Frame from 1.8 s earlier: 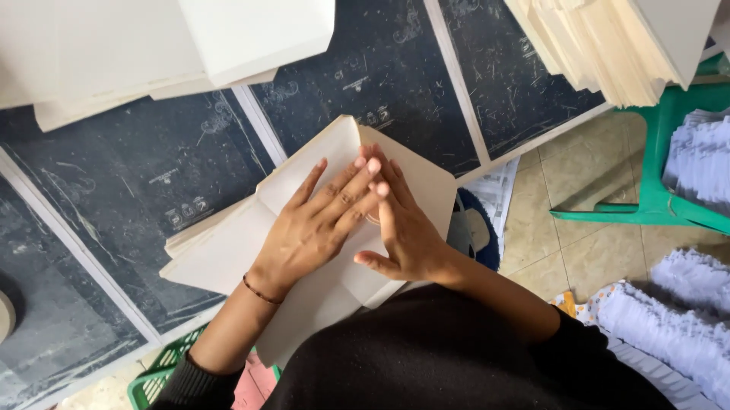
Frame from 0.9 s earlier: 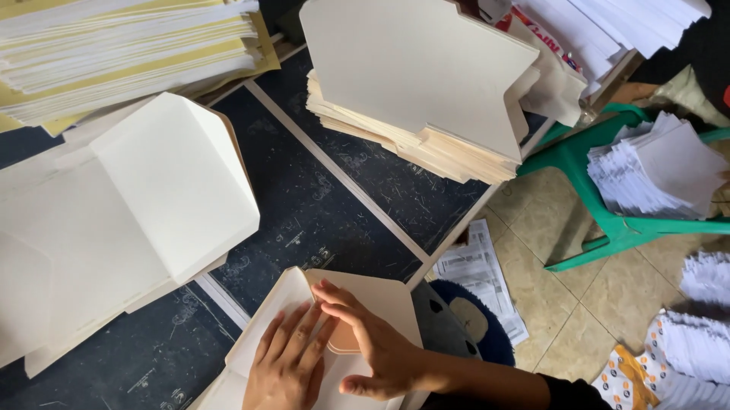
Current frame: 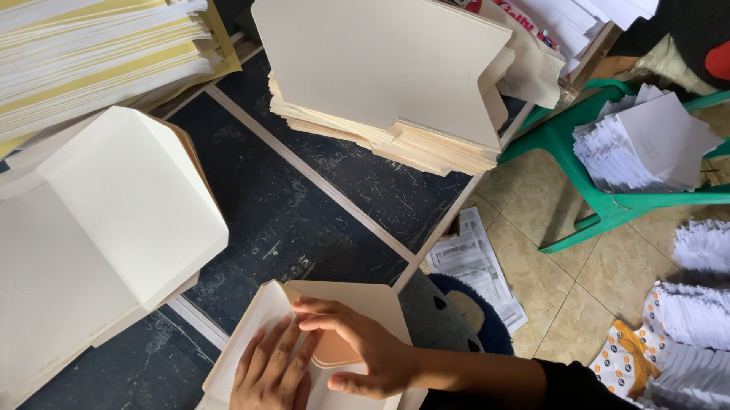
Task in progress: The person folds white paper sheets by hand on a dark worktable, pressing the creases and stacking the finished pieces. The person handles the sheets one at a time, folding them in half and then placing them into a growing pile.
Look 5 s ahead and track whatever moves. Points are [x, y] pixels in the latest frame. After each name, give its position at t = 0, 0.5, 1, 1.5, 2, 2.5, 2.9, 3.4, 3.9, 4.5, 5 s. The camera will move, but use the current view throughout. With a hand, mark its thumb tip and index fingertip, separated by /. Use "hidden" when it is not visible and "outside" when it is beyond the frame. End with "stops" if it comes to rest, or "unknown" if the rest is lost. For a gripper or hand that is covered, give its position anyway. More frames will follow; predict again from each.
white paper envelope blank: [279, 367] [279, 371] [280, 367] [279, 366] [277, 363] [277, 358] [278, 350] [281, 356] [290, 381] [282, 335] [295, 341]
left hand: [306, 360]/[314, 328] [310, 364]/[315, 330] [312, 362]/[315, 334] [311, 362]/[317, 334] [309, 361]/[317, 334] [310, 365]/[318, 332] [313, 360]/[318, 333] [308, 368]/[318, 332] [300, 368]/[317, 332] [327, 357]/[321, 321] [311, 351]/[317, 323]
right hand: [332, 378]/[297, 326] [332, 377]/[303, 346] [332, 372]/[307, 350] [331, 367]/[308, 351] [331, 364]/[309, 350] [332, 361]/[311, 347] [336, 357]/[312, 343] [333, 359]/[311, 340] [304, 277]/[281, 257] [326, 316]/[315, 310] [362, 333]/[345, 318]

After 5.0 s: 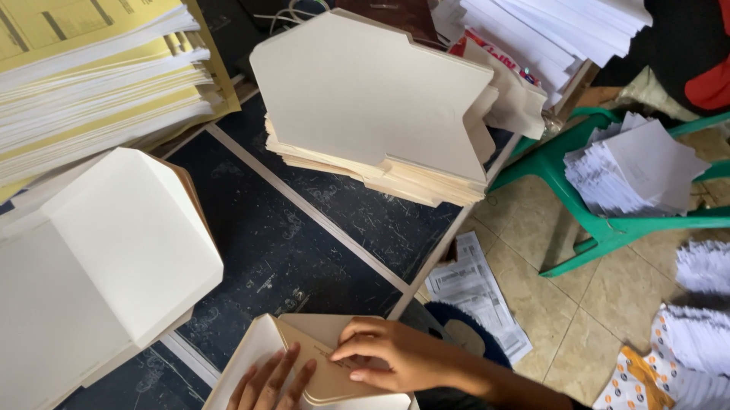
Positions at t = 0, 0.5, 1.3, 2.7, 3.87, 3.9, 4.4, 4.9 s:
white paper envelope blank: [285, 376] [299, 391] outside outside outside outside outside outside
left hand: [302, 385]/[308, 356] [289, 396]/[308, 356] [296, 375]/[309, 342] [344, 402]/[335, 350] outside/[332, 368] outside/[331, 368] outside/[320, 376] [322, 409]/[320, 367]

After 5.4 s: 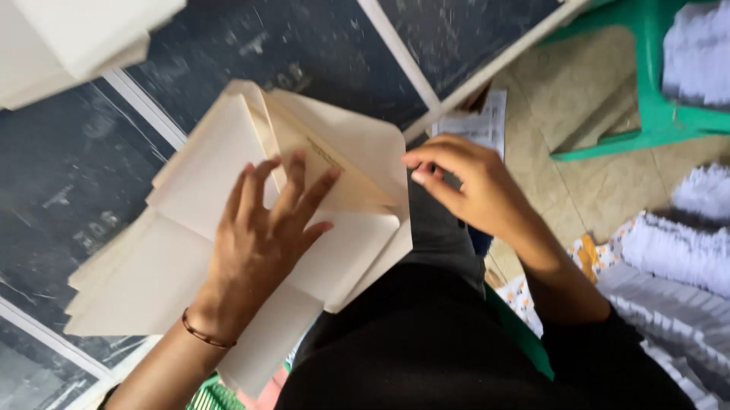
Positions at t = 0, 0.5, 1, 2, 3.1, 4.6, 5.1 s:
white paper envelope blank: [245, 228] [256, 221] [262, 219] [159, 164] [26, 14] stops
white paper envelope blank: hidden hidden hidden [280, 324] [247, 244] stops
left hand: [327, 212]/[335, 172] [344, 200]/[345, 157] [358, 207]/[365, 166] [275, 325]/[246, 330] [223, 164]/[206, 143] [195, 154]/[196, 157] [206, 152]/[209, 155]
right hand: [416, 174]/[404, 161] [417, 180]/[406, 175] [420, 205]/[406, 196] [335, 96]/[331, 57] [257, 126]/[248, 114] [373, 149]/[390, 124] [300, 213]/[286, 154]

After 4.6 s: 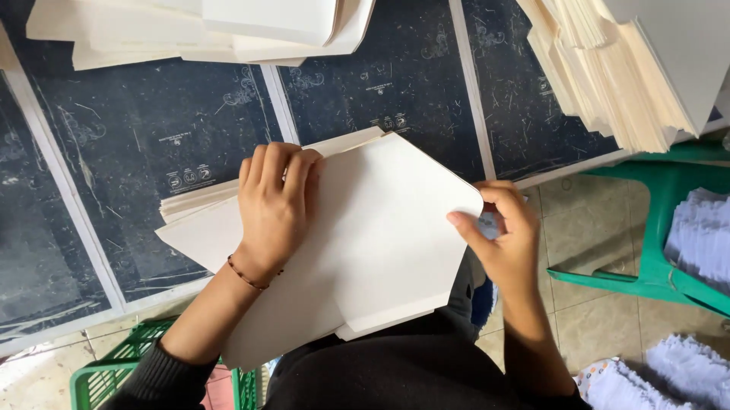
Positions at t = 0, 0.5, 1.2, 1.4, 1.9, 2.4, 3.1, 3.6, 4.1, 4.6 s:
white paper envelope blank: [325, 245] [315, 245] [312, 235] [321, 161] [224, 33] stops
white paper envelope blank: hidden hidden hidden [337, 329] [306, 262] [317, 256] [319, 253] [318, 252] [319, 260] [317, 247]
left hand: [314, 158]/[314, 160] [317, 159]/[318, 162] [282, 150]/[288, 146] [200, 173]/[184, 128] [309, 190]/[310, 170] [318, 188]/[313, 161] [315, 188]/[307, 161] [318, 167]/[317, 166] [340, 189]/[335, 180] [319, 157]/[312, 161]
right hand: [450, 209]/[470, 196] [367, 237]/[386, 187] [424, 250]/[432, 239] [444, 193]/[434, 166] [363, 155]/[355, 131] [369, 168]/[363, 148] [369, 159]/[365, 150] [371, 157]/[369, 159] [382, 208]/[368, 186] [438, 200]/[456, 192]

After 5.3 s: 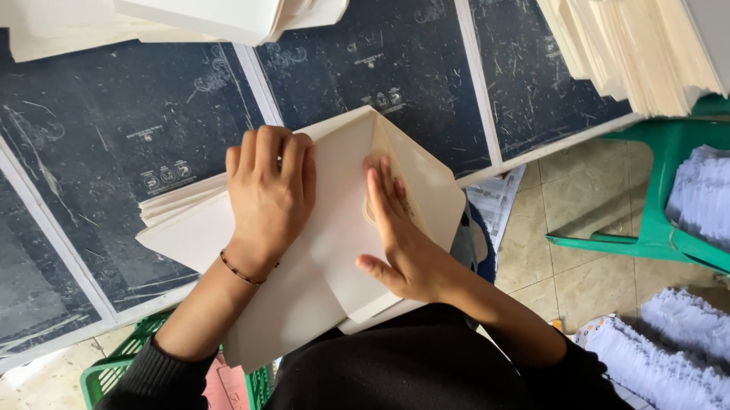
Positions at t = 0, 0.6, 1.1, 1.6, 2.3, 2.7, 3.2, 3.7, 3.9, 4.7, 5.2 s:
white paper envelope blank: [306, 239] [281, 190] [194, 33] [194, 33] [194, 33] [194, 33] [194, 33] [194, 33] [194, 33] [194, 33] hidden
white paper envelope blank: hidden [317, 366] [309, 265] [347, 244] [329, 281] [318, 290] [318, 287] [306, 256] [300, 249] [309, 236] [298, 249]
left hand: [307, 148]/[304, 153] [191, 182]/[171, 130] [308, 175]/[310, 161] [318, 169]/[317, 142] [325, 193]/[323, 179] [318, 196]/[320, 211] [328, 196]/[325, 201] [291, 155]/[287, 158] [290, 154]/[288, 157] [296, 153]/[289, 152] [248, 162]/[249, 153]
right hand: [356, 260]/[370, 173] [457, 164]/[471, 118] [373, 98]/[368, 88] [370, 140]/[373, 153] [371, 165]/[380, 177] [363, 178]/[378, 200] [410, 206]/[394, 186] [439, 197]/[451, 177] [404, 209]/[424, 170] [377, 252]/[379, 170] [423, 231]/[438, 239]

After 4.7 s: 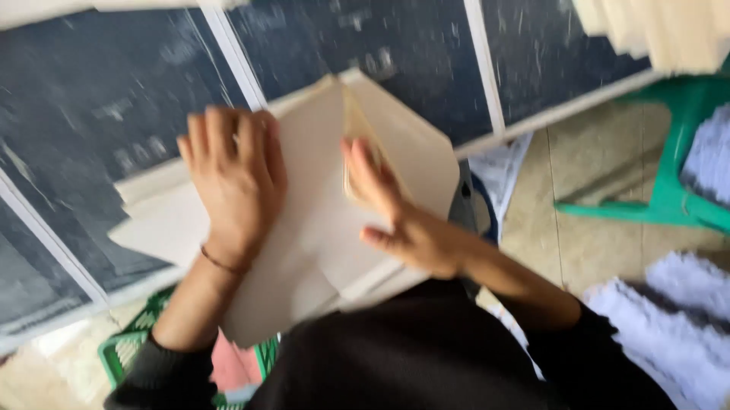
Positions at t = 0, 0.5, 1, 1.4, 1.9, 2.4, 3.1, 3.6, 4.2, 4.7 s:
white paper envelope blank: [285, 216] [270, 232] outside stops
white paper envelope blank: hidden [384, 297] [291, 253] [307, 233] [312, 247] [304, 260] [314, 270] [298, 241] [286, 240] [244, 161]
left hand: [270, 125]/[263, 124] [205, 138]/[206, 127] [244, 173]/[239, 154] [286, 155]/[280, 139] [282, 174]/[286, 152] [295, 176]/[293, 158] [318, 200]/[312, 185] [254, 149]/[253, 155] [260, 145]/[259, 152] [63, 192]/[32, 155]
right hand: [359, 231]/[360, 142] [411, 207]/[427, 215] unknown

